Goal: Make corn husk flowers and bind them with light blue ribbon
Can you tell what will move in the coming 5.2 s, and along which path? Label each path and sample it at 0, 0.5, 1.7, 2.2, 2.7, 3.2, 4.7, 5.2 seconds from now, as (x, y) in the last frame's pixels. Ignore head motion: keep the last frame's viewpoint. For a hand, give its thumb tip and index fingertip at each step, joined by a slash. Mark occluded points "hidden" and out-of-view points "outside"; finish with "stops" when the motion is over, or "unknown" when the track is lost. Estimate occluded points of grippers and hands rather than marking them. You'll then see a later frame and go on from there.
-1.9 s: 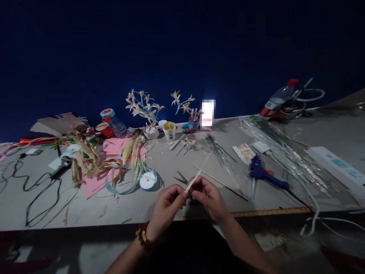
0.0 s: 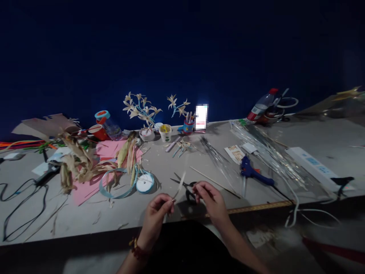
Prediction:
narrow corn husk strip: (181, 183) (182, 171) (178, 185) (177, 185) (183, 180) (183, 181) (180, 179) (186, 176)
thin wooden stick: (215, 183) (210, 175) (176, 192) (176, 192) (174, 190) (171, 193) (172, 190) (175, 189)
left hand: (172, 200)/(171, 203) (172, 188)/(171, 189) (174, 196)/(173, 198) (173, 196)/(173, 199) (171, 195)/(171, 196) (173, 193)/(172, 196) (174, 191)/(174, 192) (174, 193)/(174, 195)
right hand: (197, 186)/(196, 192) (212, 180)/(211, 182) (176, 191)/(179, 206) (177, 192)/(179, 208) (176, 194)/(180, 208) (175, 200)/(182, 210) (176, 193)/(179, 207) (178, 191)/(181, 200)

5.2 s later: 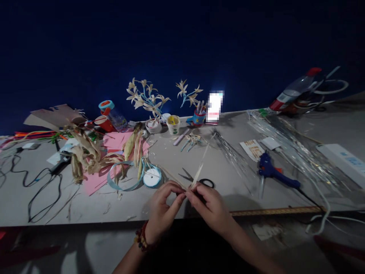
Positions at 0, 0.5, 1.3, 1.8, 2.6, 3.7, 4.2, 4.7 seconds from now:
narrow corn husk strip: (197, 176) (196, 176) (184, 187) (188, 199) (184, 199) (187, 198) (189, 192) (189, 195)
thin wooden stick: (185, 190) (184, 193) (184, 196) (196, 194) (187, 196) stops
right hand: (188, 192)/(191, 202) (185, 196)/(191, 212) (186, 195)/(190, 214) (198, 192)/(205, 215) (187, 194)/(194, 214) (188, 194)/(195, 214) (187, 197)/(192, 212) (190, 196)/(194, 215)

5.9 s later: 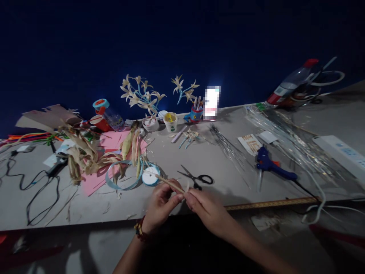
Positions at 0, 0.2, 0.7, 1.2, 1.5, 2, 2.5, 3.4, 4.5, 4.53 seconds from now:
narrow corn husk strip: (187, 188) (186, 197) (187, 194) (188, 195) (189, 191) (189, 194) (187, 194) (186, 191) (186, 176) (186, 177)
thin wooden stick: (184, 192) (187, 196) (185, 194) (192, 196) (186, 196) (193, 193) (186, 196) (185, 197) (226, 164) (228, 164)
left hand: (183, 195)/(181, 197) (183, 198)/(181, 200) (184, 203)/(184, 194) (184, 201)/(183, 203) (183, 198)/(184, 198) (183, 199)/(183, 201) (183, 199)/(184, 198) (183, 200)/(185, 199) (181, 185)/(178, 185) (181, 186)/(179, 185)
right hand: (184, 194)/(190, 209) (189, 192)/(196, 213) (189, 196)/(197, 211) (194, 193)/(203, 215) (189, 198)/(194, 214) (195, 190)/(203, 213) (189, 194)/(198, 214) (186, 198)/(196, 214) (226, 166)/(223, 167) (226, 166)/(224, 166)

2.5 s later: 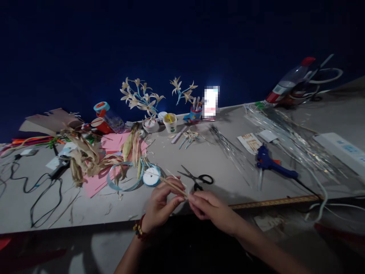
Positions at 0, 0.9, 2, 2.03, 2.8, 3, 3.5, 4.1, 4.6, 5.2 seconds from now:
narrow corn husk strip: (187, 193) (186, 191) (185, 176) (186, 176) (178, 180) (180, 181) (174, 177) (168, 173) (166, 171) (164, 175)
thin wooden stick: (186, 195) (185, 196) (226, 164) (227, 163) (226, 166) stops
black-handled scissors: (195, 178) (195, 178) (195, 178) (195, 178) (195, 178) (195, 178) (195, 182) (199, 179) (195, 204) (191, 206)
left hand: (183, 198)/(184, 198) (183, 199)/(185, 198) (181, 185)/(178, 185) (181, 185)/(179, 185) (179, 185)/(178, 186) (182, 185)/(179, 187) (177, 180)/(174, 181) (171, 173)/(168, 177) (169, 172)/(165, 176) (169, 176)/(166, 181)
right hand: (188, 194)/(198, 213) (186, 197)/(197, 213) (226, 165)/(224, 167) (226, 165)/(224, 165) (185, 188)/(187, 193) (188, 190)/(189, 194) (198, 182)/(199, 181) (208, 184)/(209, 183) (200, 212)/(197, 212) (191, 224)/(194, 213)

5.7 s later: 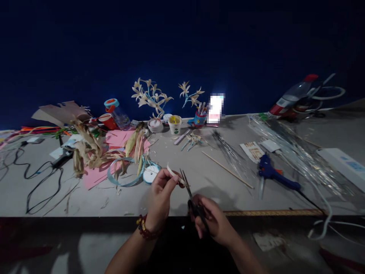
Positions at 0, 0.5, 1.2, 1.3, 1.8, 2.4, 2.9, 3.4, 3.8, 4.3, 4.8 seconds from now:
narrow corn husk strip: (173, 174) (173, 173) (173, 175) (173, 174) (174, 175) (175, 175) (177, 179) (185, 191) (193, 192) (185, 181) (186, 182)
black-handled scissors: (192, 199) (192, 198) (193, 199) (193, 199) (193, 200) (194, 200) (207, 185) (209, 180) (209, 170) (192, 197) (193, 197)
left hand: (178, 175)/(175, 180) (179, 175)/(176, 181) (178, 177)/(175, 182) (179, 178)/(176, 183) (180, 179)/(177, 184) (180, 179)/(177, 184) (181, 181)/(177, 185) (171, 185)/(172, 187) (190, 193)/(187, 198) (185, 184)/(183, 189) (185, 184)/(184, 189)
right hand: (195, 218)/(194, 213) (191, 214)/(195, 213) (192, 216)/(200, 216) (192, 217)/(201, 216) (192, 218)/(204, 216) (192, 218)/(205, 215) (195, 202)/(198, 195) (193, 194)/(198, 188) (194, 188)/(197, 180) (187, 213)/(194, 211) (186, 212)/(196, 212)

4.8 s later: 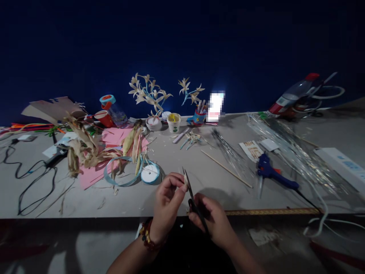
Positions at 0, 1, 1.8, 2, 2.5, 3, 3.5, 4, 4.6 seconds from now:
narrow corn husk strip: (185, 183) (186, 183) (187, 184) (187, 185) (187, 184) (193, 187) (195, 184) (187, 175) (183, 171)
black-handled scissors: (193, 199) (194, 199) (194, 197) (194, 198) (194, 197) (220, 178) (223, 180) (217, 185) (195, 196)
left hand: (185, 185)/(184, 190) (185, 186)/(183, 191) (185, 187)/(183, 191) (185, 187)/(184, 192) (186, 187)/(184, 192) (190, 189)/(187, 191) (183, 177)/(184, 175) (192, 184)/(192, 189) (184, 181)/(183, 188)
right hand: (185, 214)/(195, 213) (191, 215)/(197, 215) (187, 213)/(198, 215) (187, 213)/(199, 214) (187, 211)/(199, 213) (199, 191)/(204, 182) (201, 193)/(209, 184) (197, 191)/(203, 185) (190, 211)/(201, 211)

